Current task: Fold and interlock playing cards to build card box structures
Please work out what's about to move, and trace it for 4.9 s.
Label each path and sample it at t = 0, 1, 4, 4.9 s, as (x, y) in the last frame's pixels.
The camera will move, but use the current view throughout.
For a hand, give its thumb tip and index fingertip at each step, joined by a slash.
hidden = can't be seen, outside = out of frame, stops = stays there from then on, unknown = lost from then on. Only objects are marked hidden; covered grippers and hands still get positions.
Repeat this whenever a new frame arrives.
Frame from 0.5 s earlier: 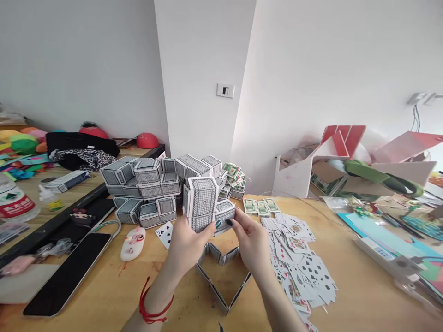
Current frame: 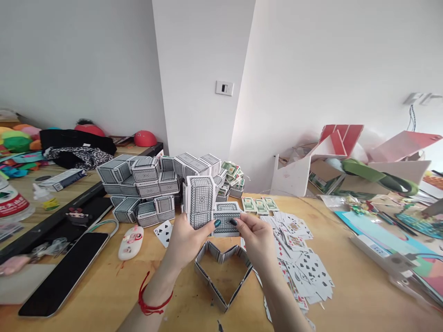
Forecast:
interlocked folded playing card panel: (209, 208) (216, 207) (261, 238) (265, 242)
heart-shaped playing card frame: (224, 271) (224, 271) (204, 272) (210, 262)
left hand: (216, 220)/(217, 210) (213, 210)/(212, 205) (192, 269)/(199, 235) (197, 256)/(209, 236)
right hand: (234, 220)/(226, 219) (249, 209)/(245, 203) (268, 234)/(266, 233) (271, 234)/(268, 231)

